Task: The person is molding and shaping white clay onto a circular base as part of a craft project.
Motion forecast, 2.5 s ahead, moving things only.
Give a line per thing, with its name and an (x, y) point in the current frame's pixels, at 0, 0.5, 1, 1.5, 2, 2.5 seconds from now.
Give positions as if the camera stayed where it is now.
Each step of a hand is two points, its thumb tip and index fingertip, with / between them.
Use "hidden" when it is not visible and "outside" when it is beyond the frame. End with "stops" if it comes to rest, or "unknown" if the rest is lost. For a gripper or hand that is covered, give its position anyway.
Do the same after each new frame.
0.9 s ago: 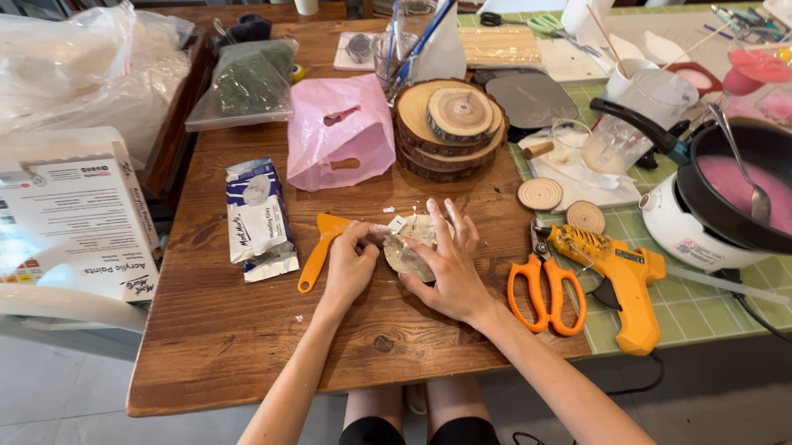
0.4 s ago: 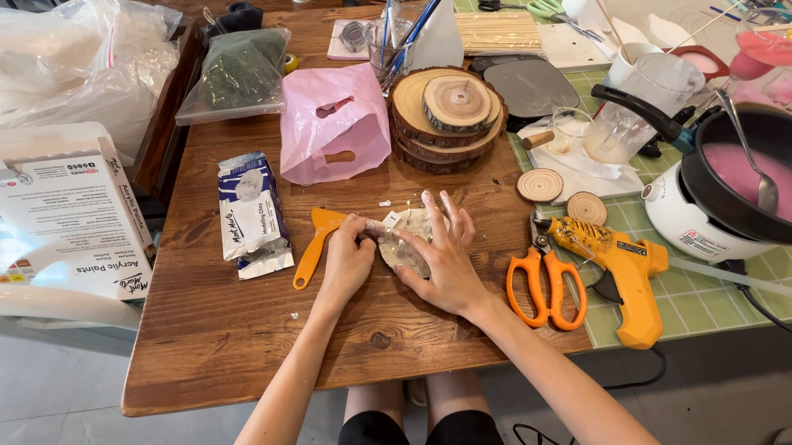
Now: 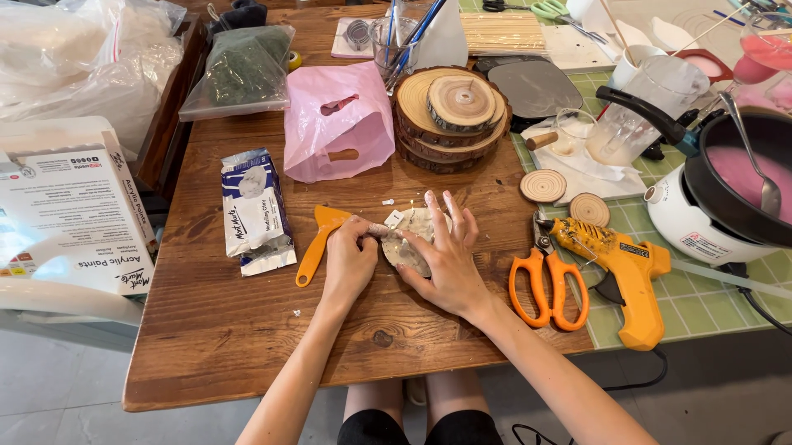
small roll of white clay: (379, 230) (381, 235) (383, 240) (382, 244) stops
left hand: (366, 240)/(377, 231) (366, 246)/(372, 237) (374, 266)/(381, 246) stops

